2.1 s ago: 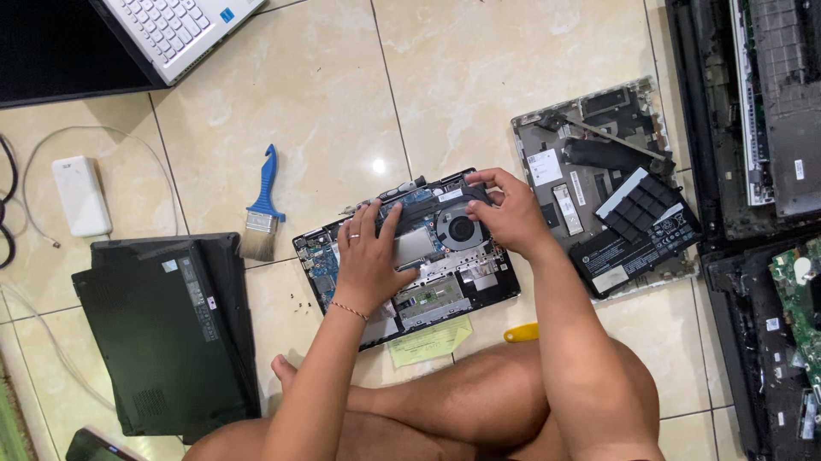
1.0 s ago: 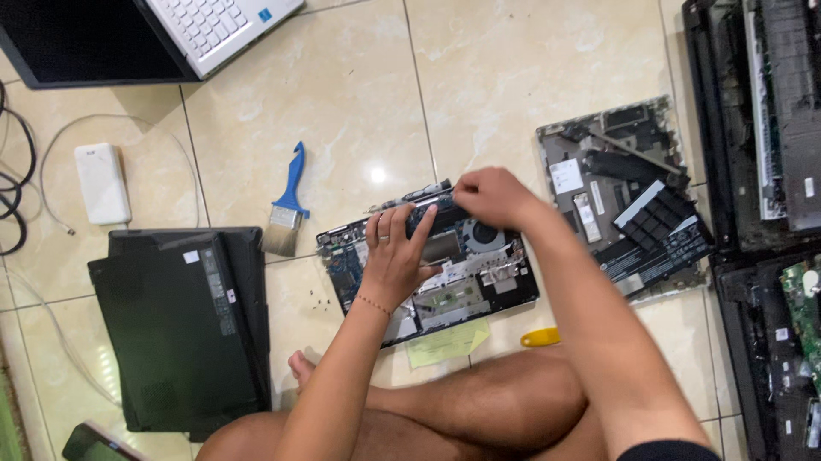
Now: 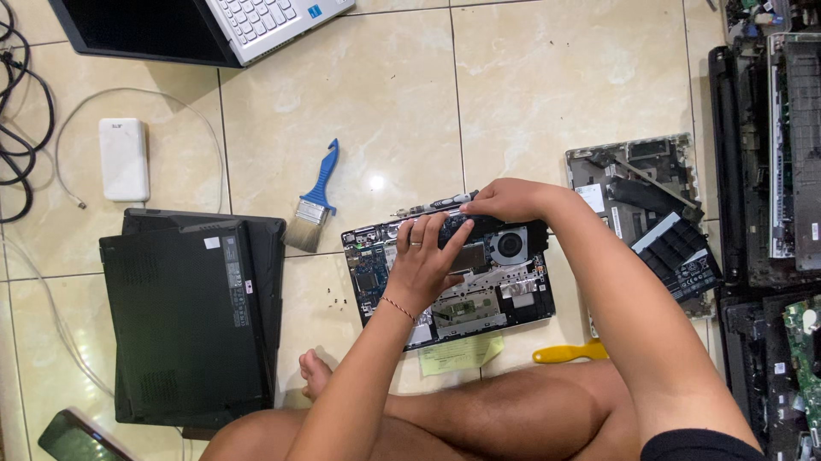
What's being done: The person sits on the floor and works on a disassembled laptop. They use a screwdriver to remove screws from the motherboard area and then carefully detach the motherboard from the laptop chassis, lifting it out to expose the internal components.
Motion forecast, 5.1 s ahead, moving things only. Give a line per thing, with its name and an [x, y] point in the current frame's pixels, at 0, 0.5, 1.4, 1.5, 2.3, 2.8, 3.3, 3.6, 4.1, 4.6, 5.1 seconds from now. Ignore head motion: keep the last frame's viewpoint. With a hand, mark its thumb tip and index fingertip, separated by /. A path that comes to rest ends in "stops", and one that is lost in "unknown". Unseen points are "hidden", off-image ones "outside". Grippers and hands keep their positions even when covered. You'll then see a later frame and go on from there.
silver laptop chassis with open underside: [449, 280] [449, 280] [449, 280] [449, 280] [449, 280] [449, 277] [451, 276] [451, 276] [453, 279] [449, 279] [467, 256]
black and silver screwdriver: [435, 205] [435, 205] [435, 205] [435, 205] [435, 205] [442, 179] [459, 179] stops
left hand: [456, 279]/[470, 223] [454, 282]/[469, 222] [454, 281]/[471, 225] [453, 281]/[470, 224] [450, 252]/[447, 220] [451, 253]/[444, 233] [418, 217]/[427, 200] [427, 216]/[423, 219] [404, 242]/[403, 228] [377, 275]/[346, 254] [374, 251]/[334, 238]
right hand: [463, 210]/[473, 220] [495, 210]/[491, 215] [481, 208]/[501, 216] [483, 208]/[499, 218] [472, 194]/[472, 181] [456, 192]/[458, 187] [458, 238]/[466, 216] [461, 249]/[467, 219] [477, 239]/[485, 209] [512, 233]/[540, 234] [572, 231]/[575, 216]

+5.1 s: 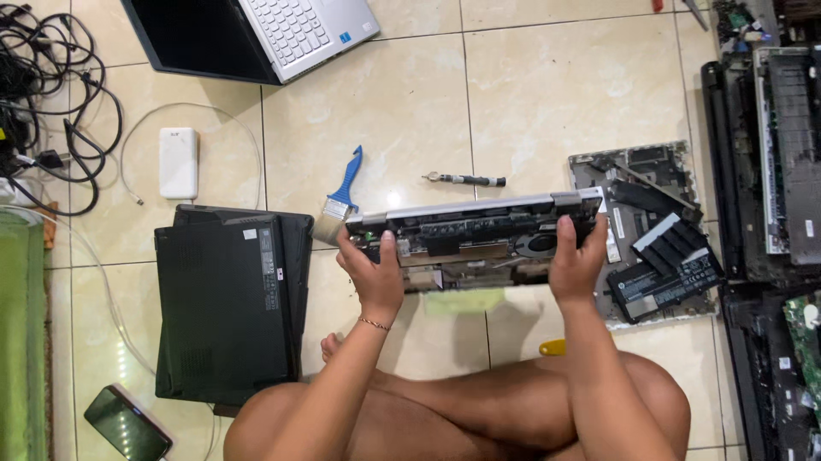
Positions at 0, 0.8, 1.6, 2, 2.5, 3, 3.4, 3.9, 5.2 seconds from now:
silver laptop chassis with open underside: [472, 245] [479, 280] [478, 280] [478, 292] [477, 305] [466, 300] [466, 303] [462, 306] [457, 305]
blue motherboard with copper heat pipe: [459, 241] [462, 285] [457, 298] [458, 311] [458, 322] [456, 330] [457, 337] stops
left hand: [389, 238]/[355, 228] [392, 283]/[352, 265] [388, 303]/[341, 258] [385, 308]/[342, 278] [382, 313]/[348, 291] [384, 323]/[351, 299] [384, 337]/[354, 309] [384, 334]/[352, 309] [393, 336]/[354, 310]
right hand: [568, 222]/[572, 211] [559, 280]/[590, 248] [558, 294]/[588, 253] [561, 297]/[593, 256] [600, 306]/[643, 276] [529, 341]/[545, 320] [532, 334]/[547, 330] [535, 338]/[539, 324] [512, 325]/[531, 309]

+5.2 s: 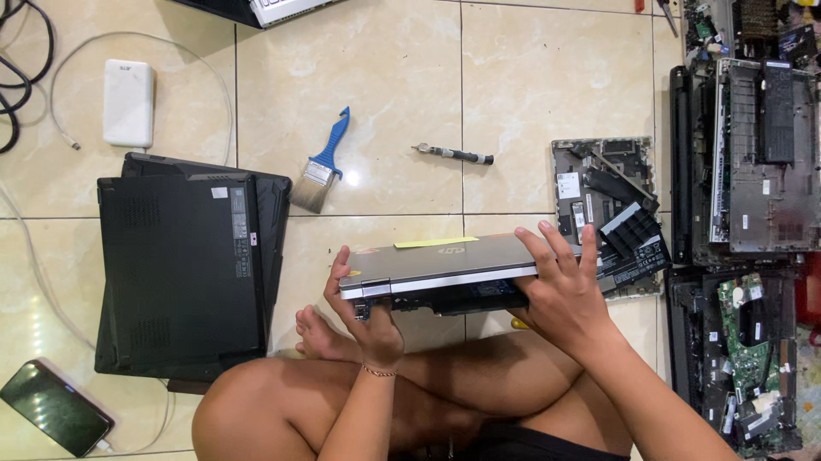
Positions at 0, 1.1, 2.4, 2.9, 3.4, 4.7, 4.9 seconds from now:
silver laptop chassis with open underside: [457, 268] [460, 264] [458, 263] [458, 263] [461, 261] [475, 248] [473, 249]
blue motherboard with copper heat pipe: [449, 301] [452, 299] [449, 298] [448, 299] [447, 297] [465, 293] [470, 293]
left hand: [386, 299]/[348, 270] [391, 302]/[353, 270] [391, 303]/[354, 268] [388, 300]/[347, 268] [385, 287]/[341, 246] [386, 245]/[359, 213] [409, 242]/[431, 231]
right hand: [499, 291]/[518, 277] [511, 290]/[528, 286] [516, 291]/[530, 282] [520, 292]/[543, 291] [528, 289]/[536, 299] [562, 296]/[558, 302] [561, 291]/[558, 293]

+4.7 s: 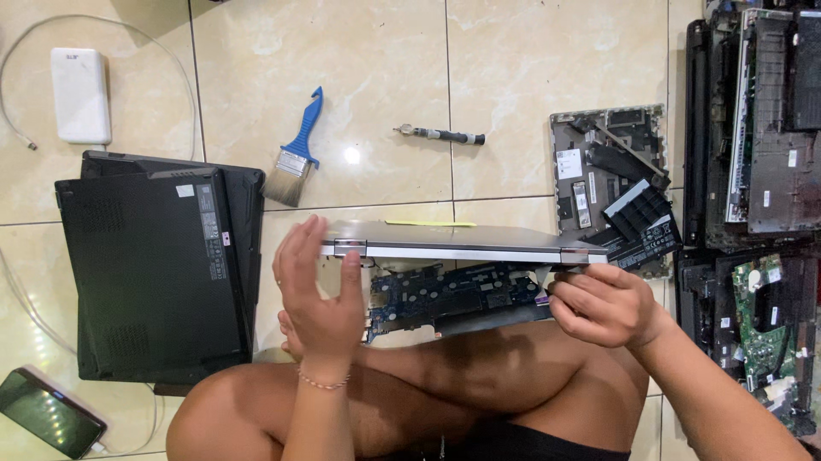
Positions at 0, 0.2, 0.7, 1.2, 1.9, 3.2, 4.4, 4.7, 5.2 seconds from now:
silver laptop chassis with open underside: [459, 247] [460, 245] [458, 226] [460, 216] [436, 241] [440, 251] stops
blue motherboard with copper heat pipe: [449, 297] [454, 297] [469, 284] [472, 277] [438, 234] [426, 203] [411, 186] [407, 182] [405, 181]
left hand: [354, 252]/[322, 218] [380, 248]/[404, 235] [473, 230]/[450, 214] [479, 184]/[439, 178] [436, 181]/[424, 184] [362, 208]/[365, 194] [368, 216]/[359, 226] [366, 205]/[362, 211] [359, 205]/[351, 219]
right hand: [554, 300]/[551, 306] [553, 294]/[551, 296] [552, 274]/[549, 274] [559, 258]/[580, 234] [502, 196]/[516, 189] [520, 198]/[521, 182] [511, 173]/[532, 139] [475, 201]/[485, 188] [481, 192]/[484, 191]

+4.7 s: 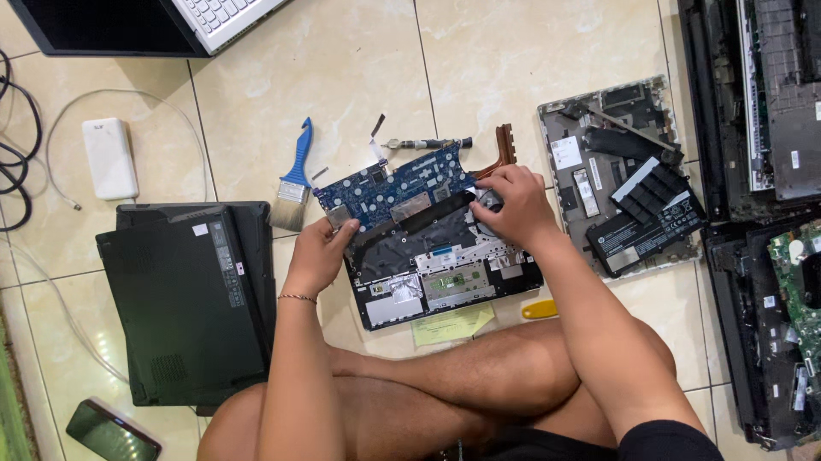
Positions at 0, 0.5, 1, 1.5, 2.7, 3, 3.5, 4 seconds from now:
blue motherboard with copper heat pipe: [395, 195] [395, 194] [397, 193] [396, 192] [393, 191] [394, 191] [392, 192] [354, 186]
left hand: [358, 223]/[357, 229] [352, 223]/[349, 237] [352, 224]/[351, 221] [349, 221]/[347, 216] [351, 215]/[341, 209] [350, 216]/[337, 218] [352, 216]/[342, 212] [306, 215]/[300, 197]
right hand: [470, 203]/[478, 189] [477, 194]/[479, 192] [478, 192]/[482, 192] [472, 197]/[477, 186] [470, 197]/[473, 190] [470, 197]/[473, 189] [473, 188]/[477, 186] [481, 186]/[480, 175]

